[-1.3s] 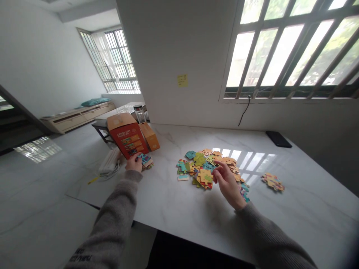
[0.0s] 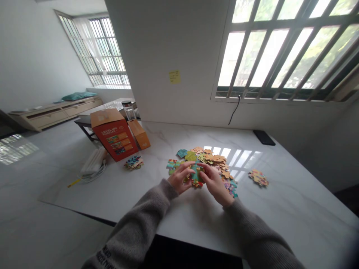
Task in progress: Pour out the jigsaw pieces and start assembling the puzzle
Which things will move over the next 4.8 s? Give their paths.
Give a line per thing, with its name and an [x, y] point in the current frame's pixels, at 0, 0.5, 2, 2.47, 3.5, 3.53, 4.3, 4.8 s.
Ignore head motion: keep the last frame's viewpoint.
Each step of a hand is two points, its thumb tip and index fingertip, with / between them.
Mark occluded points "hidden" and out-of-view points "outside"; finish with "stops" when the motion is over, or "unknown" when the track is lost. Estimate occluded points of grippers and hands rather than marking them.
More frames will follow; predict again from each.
teal and green jigsaw piece: [196, 173] [195, 170] [133, 161] stops
green patterned jigsaw piece: hidden hidden [179, 166] [177, 166] [180, 162] [181, 162] [187, 165] [164, 157]
left hand: [190, 180]/[195, 174] [194, 181]/[193, 162] [173, 167]/[175, 158] [170, 171]/[170, 159] [180, 162]/[178, 161] [181, 163]/[180, 160] [191, 178]/[187, 157] [163, 159]/[161, 152]
right hand: [200, 171]/[198, 165] [201, 169]/[201, 172] [199, 174]/[196, 168] [199, 172]/[195, 167] [187, 166]/[182, 159] [188, 166]/[183, 160] [194, 170]/[192, 169] [186, 175]/[180, 169]

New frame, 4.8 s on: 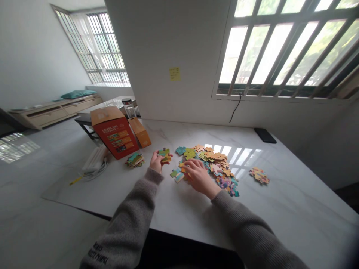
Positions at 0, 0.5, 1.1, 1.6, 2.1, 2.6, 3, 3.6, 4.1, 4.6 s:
green patterned jigsaw piece: [164, 155] [165, 154] [182, 167] hidden hidden hidden hidden hidden hidden hidden
green and blue white-edged jigsaw piece: [177, 175] [176, 174] [184, 162] [169, 161] [132, 173] stops
red and orange jigsaw piece: hidden hidden hidden hidden hidden hidden [196, 176] [205, 172] [199, 161] [202, 164]
yellow jigsaw piece: hidden hidden hidden [196, 176] [196, 176] [196, 176] [196, 174] [196, 170] [188, 163] [196, 168]
left hand: [164, 157]/[162, 150] [167, 156]/[164, 152] [180, 169]/[185, 162] [168, 163]/[168, 154] [127, 174]/[125, 169] [184, 171]/[186, 165] [187, 166]/[188, 162] [194, 171]/[195, 165] [194, 164]/[189, 158] [195, 165]/[193, 173]
right hand: [187, 173]/[181, 167] [176, 181]/[173, 169] [187, 161]/[185, 155] [195, 163]/[191, 157] [198, 170]/[193, 162] [195, 178]/[193, 166] [197, 181]/[193, 163] [199, 172]/[198, 160] [209, 162]/[206, 159] [208, 161]/[210, 170]

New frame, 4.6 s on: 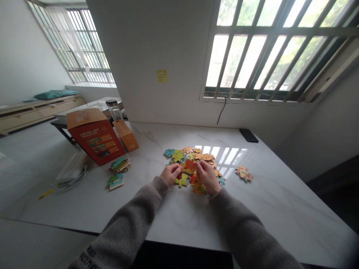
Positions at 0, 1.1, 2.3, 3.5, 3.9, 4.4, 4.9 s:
red and orange jigsaw piece: [190, 166] [186, 168] [125, 175] [113, 180] stops
yellow jigsaw piece: [183, 170] [184, 172] [124, 181] hidden hidden hidden hidden
left hand: [183, 167]/[181, 176] [186, 177]/[186, 161] [126, 180]/[128, 168] [171, 171]/[172, 169] stops
right hand: [196, 163]/[198, 171] [191, 166]/[190, 165] [186, 173]/[183, 168] [190, 170]/[186, 167] [185, 156]/[183, 152] [187, 153]/[184, 148] [191, 150]/[187, 147]

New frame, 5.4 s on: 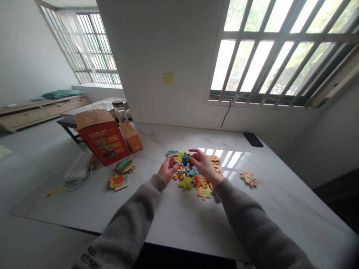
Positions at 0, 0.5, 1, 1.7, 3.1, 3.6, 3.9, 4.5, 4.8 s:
dark blue and green jigsaw piece: [186, 159] [174, 158] [175, 159] [182, 168] hidden hidden hidden hidden hidden
red and teal jigsaw piece: hidden hidden [191, 154] [189, 162] [157, 158] [159, 157] [164, 161] [168, 163] hidden
pink jigsaw piece: hidden hidden hidden hidden hidden [169, 155] [175, 154] [173, 159] [158, 157]
left hand: [180, 164]/[178, 156] [174, 159]/[169, 156] [175, 160]/[171, 158] [181, 166]/[183, 163] [159, 157]/[155, 155] [160, 157]/[156, 154] [166, 158]/[162, 156] [172, 161]/[173, 155] [157, 154]/[155, 152]
right hand: [190, 157]/[188, 151] [197, 155]/[193, 153] [193, 153]/[192, 154] [187, 164]/[183, 158] [173, 159]/[171, 158] [172, 160]/[169, 157] [179, 151]/[182, 149] [177, 160]/[176, 156] [182, 153]/[179, 151]

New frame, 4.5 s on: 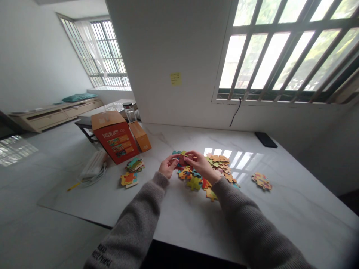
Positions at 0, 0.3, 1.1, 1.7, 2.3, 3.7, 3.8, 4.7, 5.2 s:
pink jigsaw piece: [181, 159] [166, 156] [177, 161] [178, 166] hidden hidden hidden hidden hidden
olive green jigsaw piece: hidden [189, 160] [195, 153] [185, 162] [162, 155] [180, 163] [182, 163] hidden hidden
orange patterned jigsaw piece: hidden hidden hidden hidden [186, 154] [191, 160] [190, 161] [161, 157] [161, 157]
left hand: [180, 161]/[181, 155] [165, 154]/[162, 152] [177, 160]/[174, 157] [181, 164]/[181, 160] [160, 157]/[157, 152] [180, 163]/[178, 157] [181, 164]/[180, 158] [162, 156]/[159, 154] [162, 156]/[158, 154]
right hand: [185, 160]/[184, 156] [189, 153]/[186, 151] [196, 146]/[195, 151] [188, 161]/[184, 157] [186, 156]/[183, 155] [194, 155]/[190, 156] [192, 156]/[188, 158] [180, 154]/[178, 152] [176, 156]/[175, 157]

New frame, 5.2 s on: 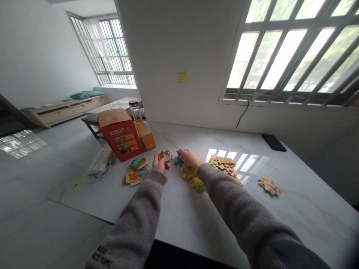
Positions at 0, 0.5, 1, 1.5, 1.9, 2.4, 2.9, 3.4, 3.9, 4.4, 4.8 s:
multicolored jigsaw piece: [179, 152] [181, 155] [165, 156] [163, 155] [174, 159] hidden hidden hidden hidden hidden hidden
teal jigsaw piece: [178, 162] [178, 162] [178, 162] [179, 166] [187, 159] [183, 163] [176, 160] [175, 161] [175, 164] [162, 174] [152, 180]
lime green jigsaw piece: hidden [190, 175] [190, 175] [190, 175] [190, 175] [190, 175] [190, 175] [194, 171] [197, 166] stops
left hand: [166, 155]/[162, 153] [172, 161]/[170, 154] [168, 155]/[164, 152] [163, 157]/[161, 151] [175, 161]/[174, 156] [177, 162]/[177, 157] [173, 161]/[172, 155] [174, 160]/[172, 155] [172, 163]/[171, 157] unknown
right hand: [180, 156]/[179, 157] [182, 158]/[185, 160] [182, 153]/[180, 148] [178, 172]/[179, 162] [183, 157]/[183, 156] [185, 166]/[177, 166] [197, 159]/[193, 157] [190, 172]/[191, 170] [198, 162]/[194, 160] stops

